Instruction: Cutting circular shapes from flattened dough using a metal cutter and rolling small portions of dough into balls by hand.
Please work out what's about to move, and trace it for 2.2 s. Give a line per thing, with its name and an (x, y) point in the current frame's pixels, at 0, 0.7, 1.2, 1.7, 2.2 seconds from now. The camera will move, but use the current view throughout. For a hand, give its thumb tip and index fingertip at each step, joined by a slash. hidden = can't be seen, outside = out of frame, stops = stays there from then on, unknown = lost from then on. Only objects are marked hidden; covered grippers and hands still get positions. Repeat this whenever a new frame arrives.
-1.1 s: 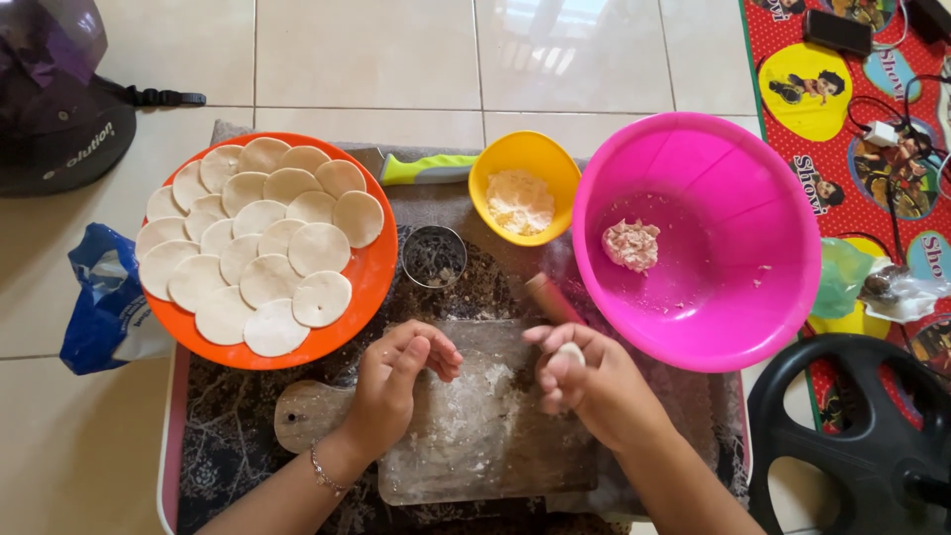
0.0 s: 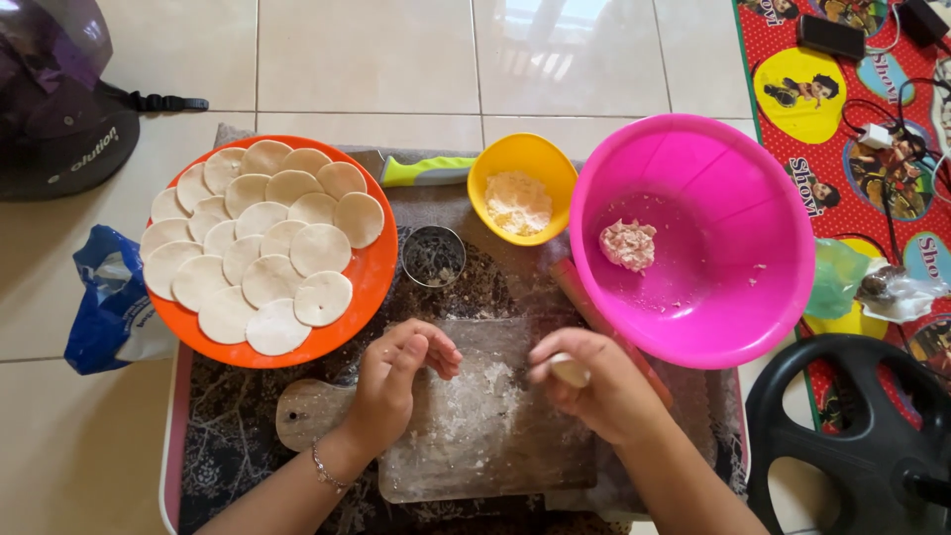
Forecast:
right hand: (571, 342)/(539, 356) (630, 314)/(610, 396) (596, 313)/(563, 363) (610, 309)/(596, 383) (573, 323)/(550, 357)

